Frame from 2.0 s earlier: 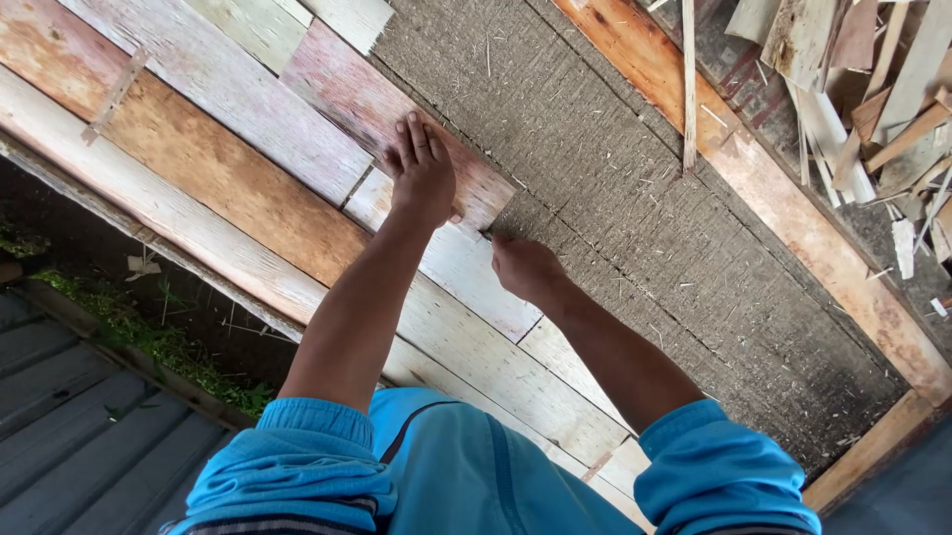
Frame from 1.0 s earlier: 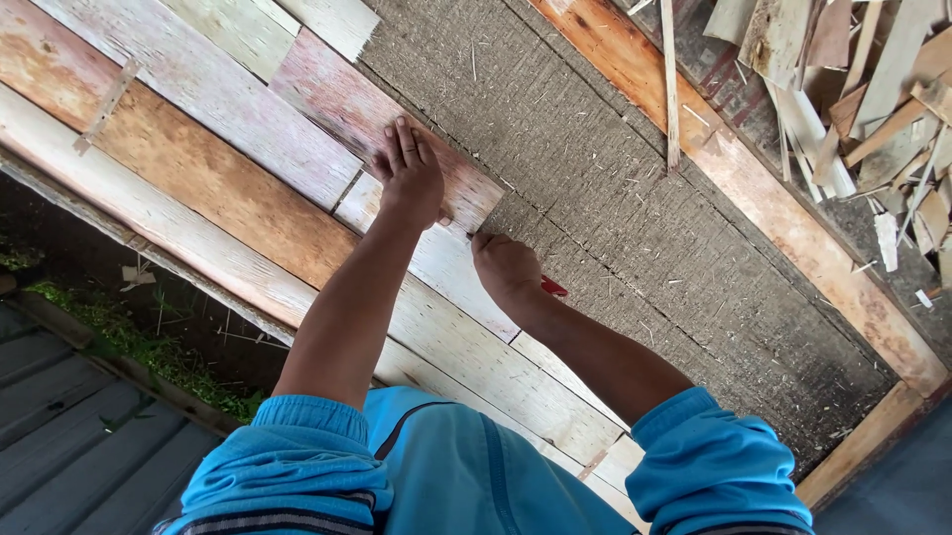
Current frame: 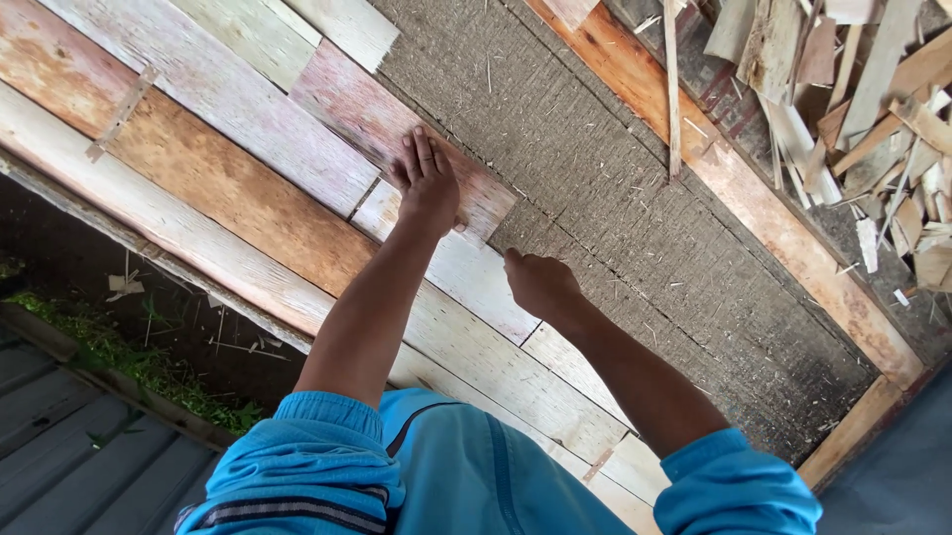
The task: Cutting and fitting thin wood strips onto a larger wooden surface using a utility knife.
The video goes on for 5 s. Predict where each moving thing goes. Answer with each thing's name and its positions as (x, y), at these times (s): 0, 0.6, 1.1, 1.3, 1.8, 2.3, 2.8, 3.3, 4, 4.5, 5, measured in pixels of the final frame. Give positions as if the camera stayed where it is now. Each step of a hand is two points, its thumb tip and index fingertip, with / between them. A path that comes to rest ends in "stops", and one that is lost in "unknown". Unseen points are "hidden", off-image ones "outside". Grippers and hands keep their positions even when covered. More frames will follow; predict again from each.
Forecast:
pinkish wood veneer strip: (400, 140) (402, 143) (405, 142) (401, 139) (401, 149) (404, 151) (408, 154) stops
red utility knife: (503, 256) (480, 239) (457, 211) (426, 200) (393, 228) (386, 236) (381, 242) (355, 223) (352, 215) stops
left hand: (455, 228)/(432, 144) (412, 197)/(425, 162) (377, 170)/(380, 163) (378, 166)/(378, 160) (375, 164)/(376, 155) (374, 162)/(374, 155) (371, 162)/(373, 152) (379, 166)/(381, 147) (376, 152)/(382, 142) (376, 157)/(382, 140) (379, 159)/(382, 143)
right hand: (514, 273)/(518, 270) (467, 207)/(475, 213) (450, 208)/(461, 200) (421, 200)/(431, 195) (383, 189)/(386, 203) (380, 192)/(385, 207) (382, 191)/(383, 203) (372, 189)/(370, 201) (368, 181)/(367, 197) (374, 183)/(373, 196) (368, 186)/(366, 199)

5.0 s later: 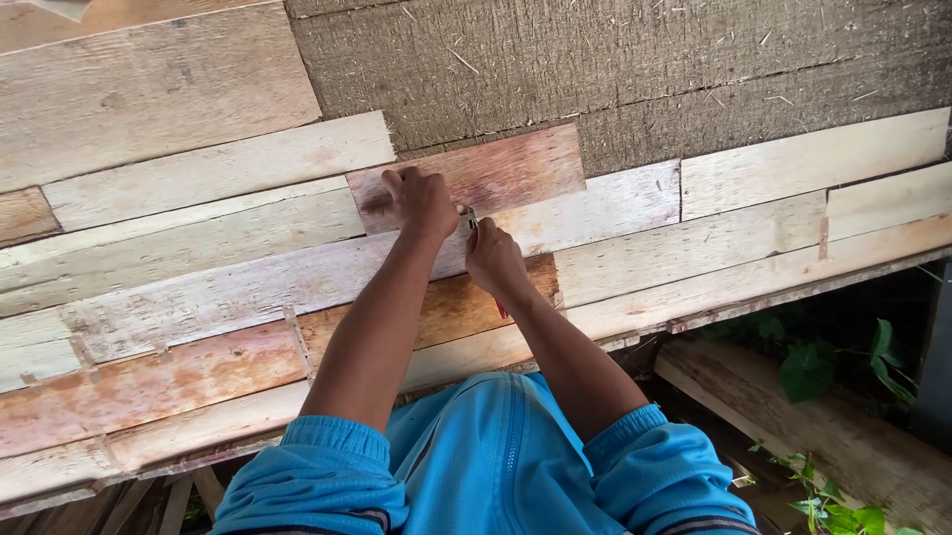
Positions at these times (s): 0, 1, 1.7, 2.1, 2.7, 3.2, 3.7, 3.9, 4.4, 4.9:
pinkish wood veneer strip: (466, 178) (466, 179) (466, 179) (466, 179) (467, 178) (466, 178) (467, 179) (475, 174) (514, 129) (473, 61)
red utility knife: (485, 265) (485, 265) (481, 262) (476, 245) (479, 254) (489, 276) (519, 233) (526, 222) (562, 184) (527, 161)
left hand: (449, 205)/(436, 191) (446, 207)/(437, 194) (447, 206)/(436, 193) (446, 205)/(436, 192) (446, 204)/(435, 191) (448, 203)/(437, 190) (442, 215)/(431, 197) (454, 213)/(441, 193) (487, 171)/(476, 154) (456, 110)/(458, 72)
right hand: (475, 233)/(479, 241) (476, 234)/(479, 243) (473, 235)/(476, 243) (474, 232)/(476, 240) (470, 237)/(476, 244) (477, 247)/(482, 257) (510, 208)/(521, 211) (519, 195)/(531, 200) (554, 152)/(567, 155) (513, 116)/(517, 128)

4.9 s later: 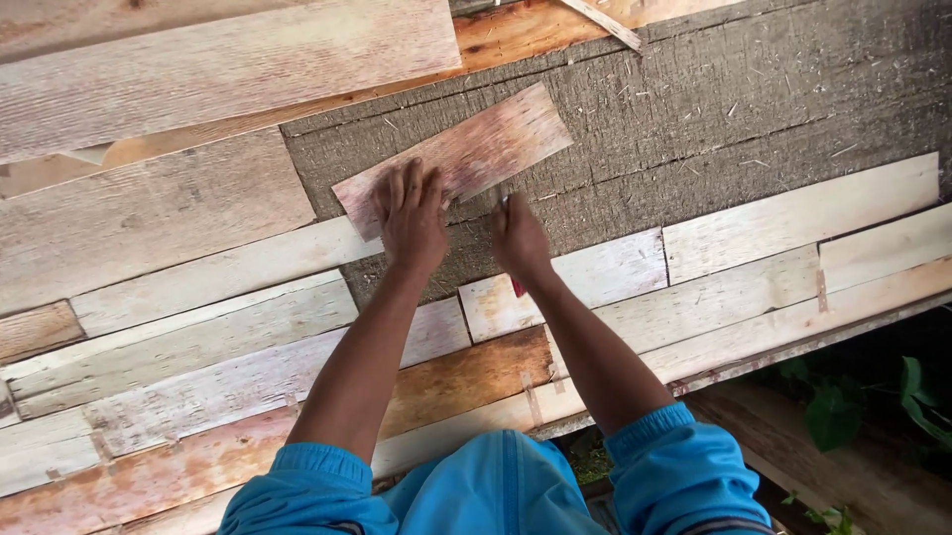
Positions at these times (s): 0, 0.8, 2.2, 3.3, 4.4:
red utility knife: (509, 247) (464, 213) (458, 211) (459, 206) (508, 290)
right hand: (491, 208)/(498, 217) (460, 220)/(468, 222) (460, 225)/(463, 225) (460, 216)/(467, 221) (495, 243)/(494, 256)

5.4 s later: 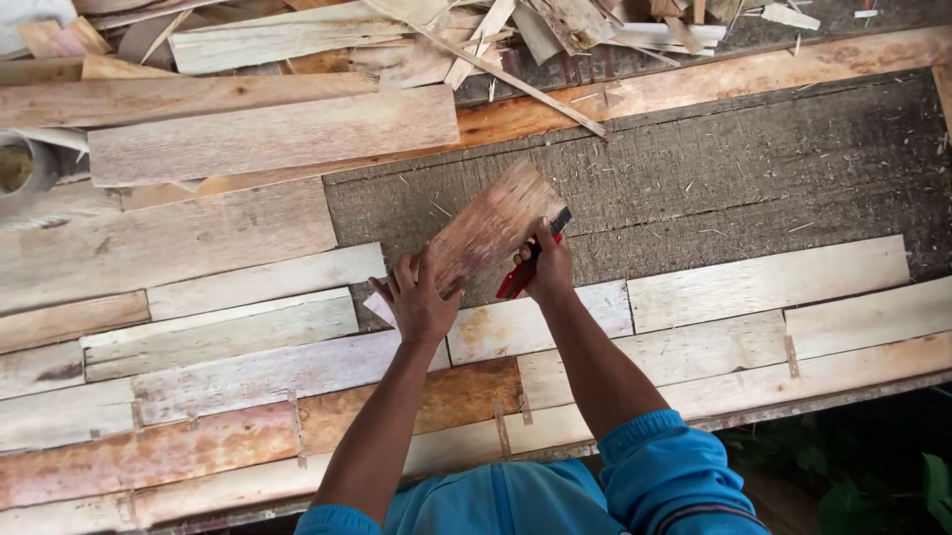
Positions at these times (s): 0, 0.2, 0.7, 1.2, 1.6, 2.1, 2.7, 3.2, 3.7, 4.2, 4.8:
pinkish wood veneer strip: (469, 242) (468, 249) (454, 240) (455, 261) (447, 252) stops
red utility knife: (534, 256) (531, 256) (501, 274) (504, 269) (490, 244) (430, 197) (426, 194) (423, 192) (424, 195) (445, 200) (434, 190)
left hand: (458, 287)/(426, 243) (460, 301)/(425, 256) (468, 292)/(426, 266) (444, 275)/(401, 248) (452, 260)/(420, 217) stops
right hand: (542, 219)/(539, 228) (534, 218)/(533, 228) (479, 248)/(482, 248) (479, 251)/(481, 242) (463, 233)/(479, 225) (426, 204)/(437, 207) (424, 203)/(436, 206) (422, 204)/(434, 205) (424, 209)/(433, 210) (429, 194)/(441, 195) (428, 199)/(441, 201)

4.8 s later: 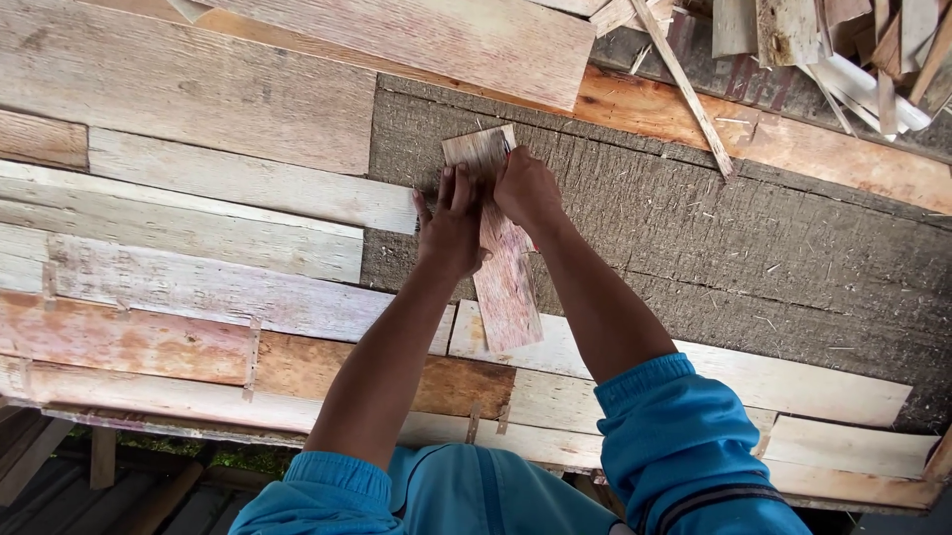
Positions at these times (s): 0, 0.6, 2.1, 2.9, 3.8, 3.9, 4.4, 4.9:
red utility knife: (510, 160) (510, 162) (512, 186) (518, 211) (526, 243) (526, 246) (532, 273) (561, 307)
right hand: (500, 171)/(511, 175) (503, 176)/(511, 183) (508, 205)/(515, 206) (516, 229)/(522, 232) (522, 254)/(525, 258) (523, 258)/(528, 262) (531, 282)/(535, 286) (543, 285)/(547, 288)

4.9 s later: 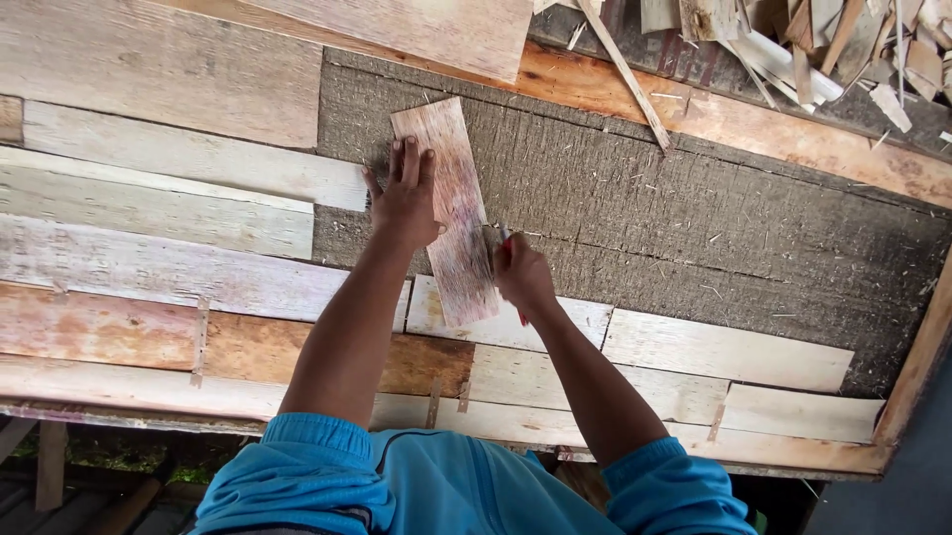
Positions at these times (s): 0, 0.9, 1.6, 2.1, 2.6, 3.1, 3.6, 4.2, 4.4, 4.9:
red utility knife: (512, 273) (496, 196) (468, 163) (458, 121) (457, 124) (473, 184) (473, 203) (503, 236) (490, 211) (544, 214)
thin wood sliver: hidden hidden hidden hidden hidden hidden hidden (468, 163) (468, 154) (583, 124)
left hand: (441, 229)/(428, 155) (446, 224)/(452, 153) (443, 227)/(446, 161) (437, 224)/(444, 156) (437, 225)/(442, 157) (435, 222)/(446, 153) (442, 224)/(447, 151) (433, 219)/(448, 152) (447, 223)/(449, 157) (443, 225)/(447, 161)
right hand: (493, 252)/(498, 256) (480, 204)/(483, 203) (451, 132)/(461, 133) (450, 135)/(457, 135) (450, 135)/(457, 133) (452, 163)/(464, 152) (468, 218)/(476, 216) (486, 236)/(503, 237) (479, 213)/(493, 213) (536, 187)/(534, 188)

